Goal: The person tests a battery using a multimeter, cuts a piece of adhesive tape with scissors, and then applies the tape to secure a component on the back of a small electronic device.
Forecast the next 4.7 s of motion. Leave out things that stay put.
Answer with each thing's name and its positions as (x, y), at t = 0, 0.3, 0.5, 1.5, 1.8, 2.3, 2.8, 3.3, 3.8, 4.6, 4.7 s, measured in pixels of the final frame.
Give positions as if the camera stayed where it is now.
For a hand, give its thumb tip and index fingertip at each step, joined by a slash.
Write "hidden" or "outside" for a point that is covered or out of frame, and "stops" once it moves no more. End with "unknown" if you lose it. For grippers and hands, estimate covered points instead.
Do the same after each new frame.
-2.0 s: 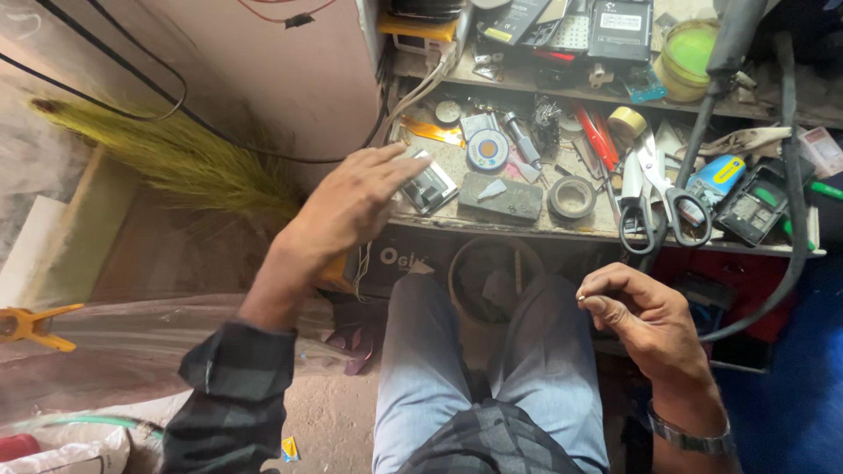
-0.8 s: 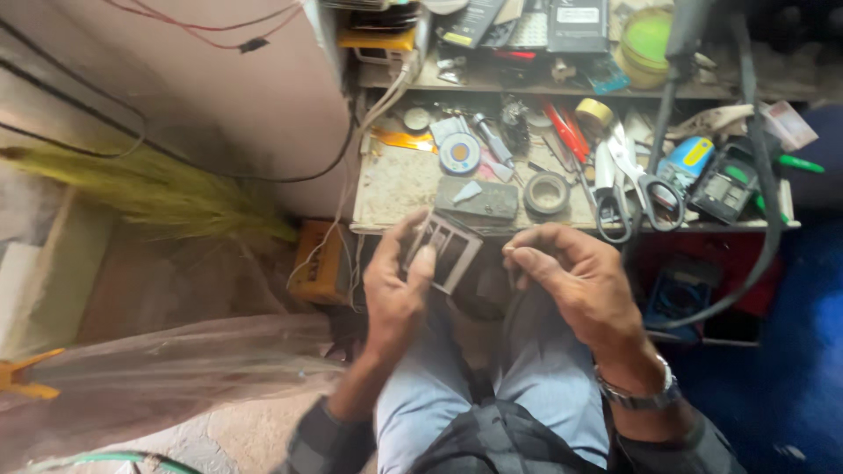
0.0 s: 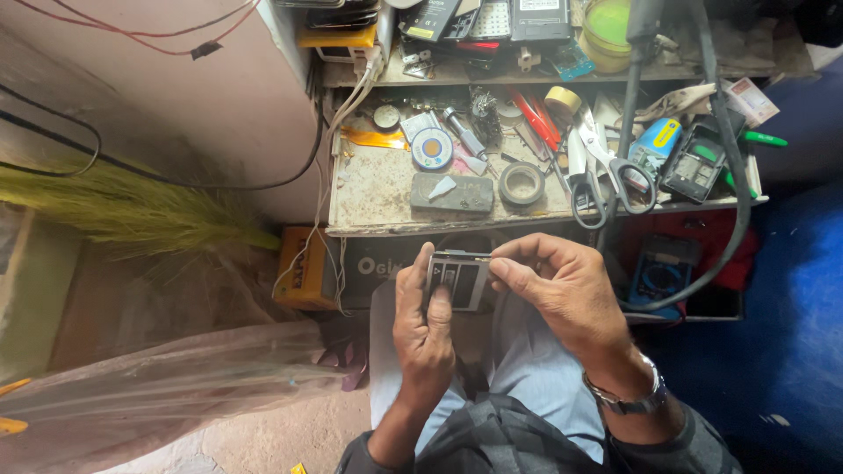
flat black and silver phone battery: (457, 280) (461, 283) (461, 285) (472, 307) (472, 308) (469, 310) (467, 313) stops
thin black battery contact strip: (470, 255) (473, 258) (470, 260) (462, 284) (464, 284) (465, 286) (464, 288) (465, 291) (476, 290) stops
left hand: (443, 290)/(430, 246) (447, 293)/(434, 249) (453, 294)/(438, 251) (464, 291)/(444, 250) (455, 288)/(446, 247) (455, 290)/(450, 248) (452, 292)/(451, 249) (456, 293)/(456, 252) (466, 297)/(456, 274) (482, 302)/(470, 286) (482, 303)/(470, 284)
right hand: (500, 269)/(493, 258) (502, 268)/(495, 258) (503, 265)/(494, 258) (496, 280)/(488, 274) (498, 279)/(490, 274) (497, 292)/(487, 282) (499, 291)/(486, 285) (499, 295)/(490, 291) (497, 295)/(488, 291) (499, 303)/(489, 289) (500, 301)/(490, 288)

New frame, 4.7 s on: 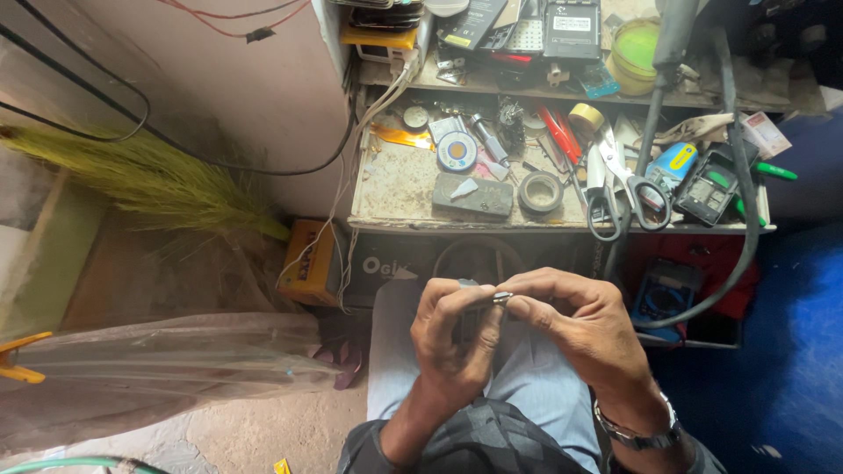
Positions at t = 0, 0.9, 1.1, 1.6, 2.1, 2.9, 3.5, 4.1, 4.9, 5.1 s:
left hand: (498, 308)/(489, 288) (480, 305)/(477, 280) (479, 304)/(478, 282) (482, 304)/(479, 285) (477, 300)/(476, 281) (473, 296)/(473, 277) (476, 297)/(475, 281) (472, 302)/(475, 290) stops
right hand: (515, 309)/(505, 296) (514, 309)/(509, 297) (513, 308)/(508, 304) (517, 305)/(516, 307) (520, 302)/(514, 301) (513, 301)/(508, 296) (515, 301)/(505, 299) (508, 316)/(499, 295) (505, 318)/(497, 294) (504, 324)/(498, 296)

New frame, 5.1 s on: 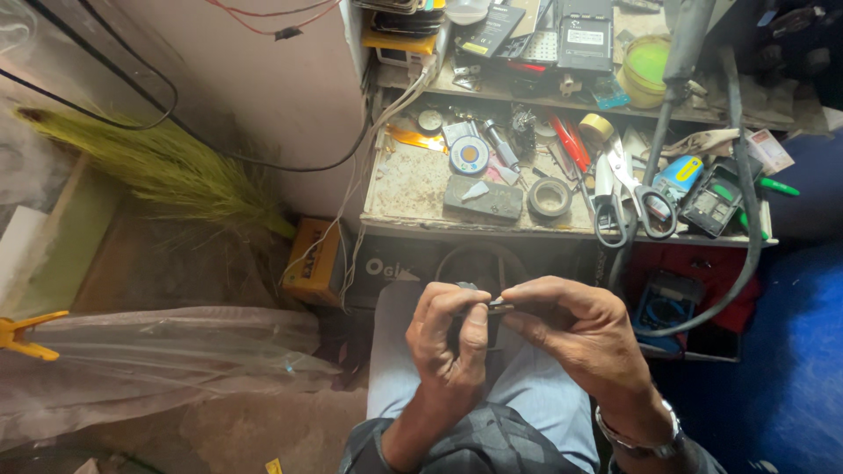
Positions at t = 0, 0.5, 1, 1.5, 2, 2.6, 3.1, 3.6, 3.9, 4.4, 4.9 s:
flat black and silver phone battery: (491, 327) (490, 329) (489, 335) (498, 357) (514, 421) outside outside outside outside stops
thin black battery contact strip: (498, 307) (496, 312) (492, 314) (505, 337) (514, 409) outside (516, 473) (517, 473) (515, 471) outside outside
left hand: (478, 308)/(482, 295) (479, 311)/(482, 301) (487, 340)/(456, 281) (489, 364)/(483, 332) (499, 430)/(489, 406) outside outside/(496, 470) outside/(496, 468) outside/(495, 463) outside/(491, 470) outside/(493, 467)
right hand: (512, 328)/(507, 300) (510, 330)/(507, 309) (522, 331)/(527, 310) (533, 352)/(537, 333) (538, 423)/(536, 404) outside outside/(540, 472) outside/(536, 468) outside/(535, 468) outside/(528, 467) outside

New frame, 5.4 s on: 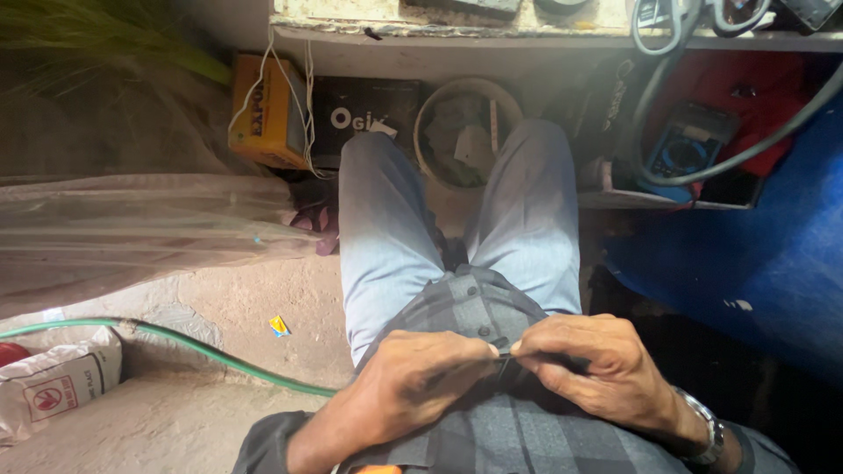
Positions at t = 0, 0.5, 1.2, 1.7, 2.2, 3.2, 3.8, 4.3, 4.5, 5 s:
flat black and silver phone battery: (506, 366) (507, 365) (507, 372) (507, 372) (503, 370) (491, 365) (493, 364) (493, 371) (497, 357) (488, 359)
thin black battery contact strip: (504, 352) (506, 350) (510, 361) (509, 363) (502, 357) (490, 352) (490, 355) (492, 350) (496, 352) (487, 357)
left hand: (481, 378)/(486, 355) (483, 377)/(495, 351) (480, 387)/(491, 362) (481, 386)/(495, 361) (475, 377)/(484, 354) (481, 366)/(463, 360) (473, 368)/(469, 364) (469, 364)/(466, 360) (471, 367)/(468, 363) (485, 377)/(477, 356)
right hand: (535, 370)/(518, 351) (531, 367)/(515, 353) (506, 334)/(479, 300) (509, 348)/(486, 332) (514, 350)/(500, 323) (511, 381)/(505, 366) (501, 387)/(498, 376) (520, 389)/(513, 365) (496, 373)/(491, 351) (495, 379)/(492, 373)

